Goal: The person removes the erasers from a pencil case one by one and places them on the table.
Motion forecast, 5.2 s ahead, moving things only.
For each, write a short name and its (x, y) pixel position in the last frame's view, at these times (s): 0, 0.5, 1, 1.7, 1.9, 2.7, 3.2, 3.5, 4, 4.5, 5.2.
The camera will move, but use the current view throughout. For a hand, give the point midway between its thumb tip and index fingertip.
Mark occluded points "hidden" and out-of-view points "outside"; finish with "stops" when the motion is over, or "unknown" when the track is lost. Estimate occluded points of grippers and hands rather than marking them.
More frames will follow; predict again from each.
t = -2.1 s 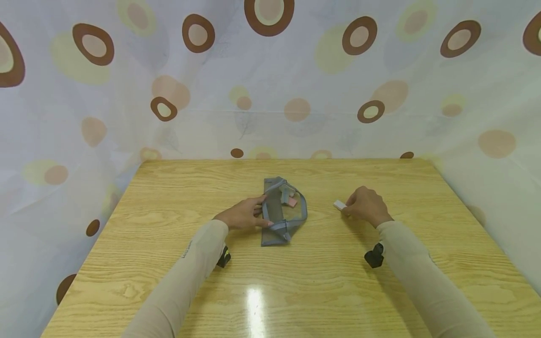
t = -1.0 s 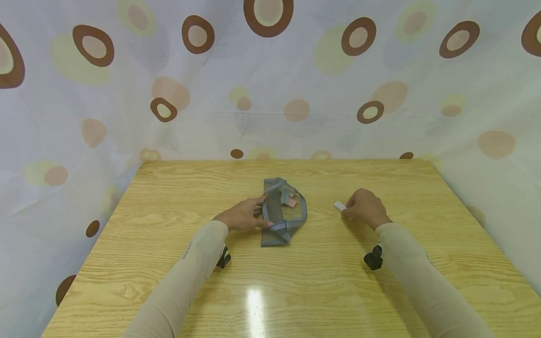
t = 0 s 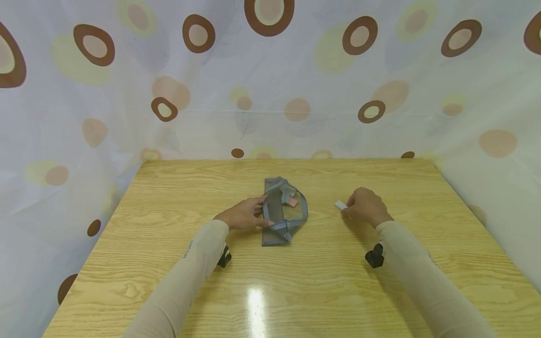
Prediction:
right hand: (348, 212) (344, 199) (335, 194) (321, 195) (317, 196) (305, 199) (302, 201) (301, 203) stops

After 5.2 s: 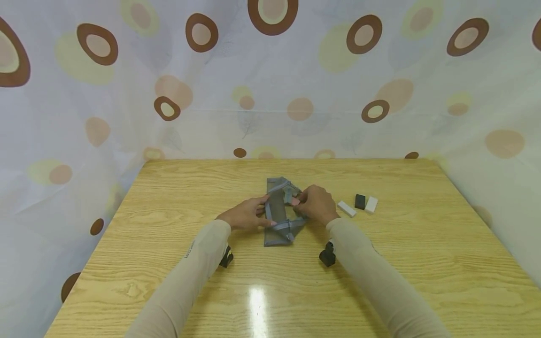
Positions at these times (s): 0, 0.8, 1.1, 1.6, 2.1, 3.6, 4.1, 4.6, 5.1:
pink eraser: (295, 202) (295, 202) (295, 202) (296, 200) (297, 201) (308, 197) (323, 194) (340, 194) (354, 201)
right hand: (301, 204) (300, 204) (300, 204) (302, 203) (304, 202) (318, 198) (334, 194) (350, 195) (362, 202)

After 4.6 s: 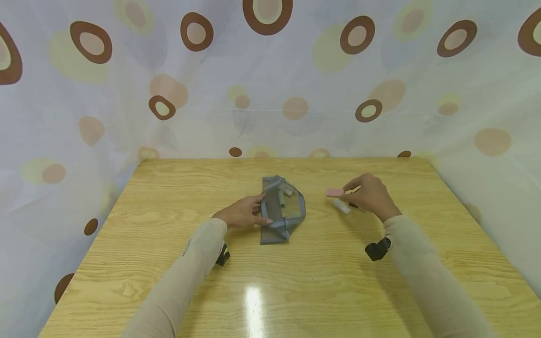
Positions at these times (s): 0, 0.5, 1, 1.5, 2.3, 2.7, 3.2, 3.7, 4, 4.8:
pink eraser: (335, 192) (348, 199) (358, 205) (362, 212) (365, 215) stops
right hand: (344, 193) (357, 200) (366, 206) (372, 212) (374, 219) (374, 219) (374, 220) (372, 212) (362, 204) (321, 198)

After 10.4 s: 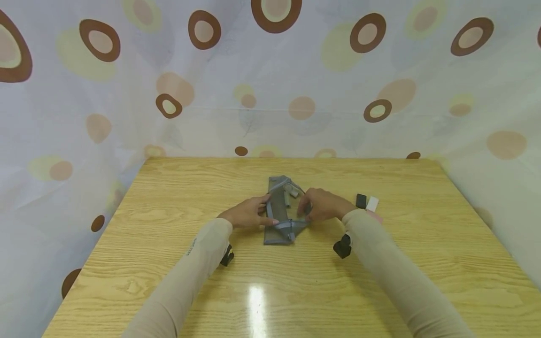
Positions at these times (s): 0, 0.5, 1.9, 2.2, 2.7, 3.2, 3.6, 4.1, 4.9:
light blue eraser: hidden hidden hidden hidden hidden hidden hidden (303, 215) (311, 203)
right hand: (308, 215) (308, 217) (307, 216) (307, 215) (307, 216) (307, 216) (307, 216) (308, 214) (321, 199)

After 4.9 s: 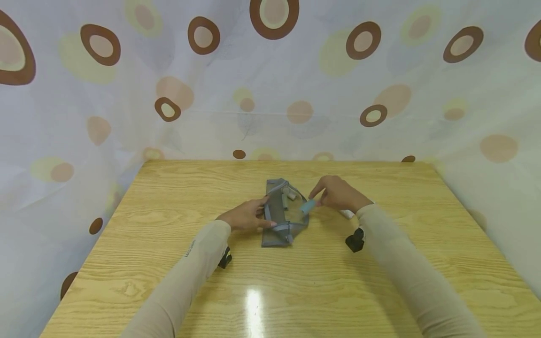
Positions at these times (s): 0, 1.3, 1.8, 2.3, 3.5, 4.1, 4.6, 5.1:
light blue eraser: (309, 206) (337, 191) (339, 196) stops
right hand: (318, 201) (345, 189) (348, 195) (348, 197) (349, 196) (341, 186) (317, 188) (298, 199)

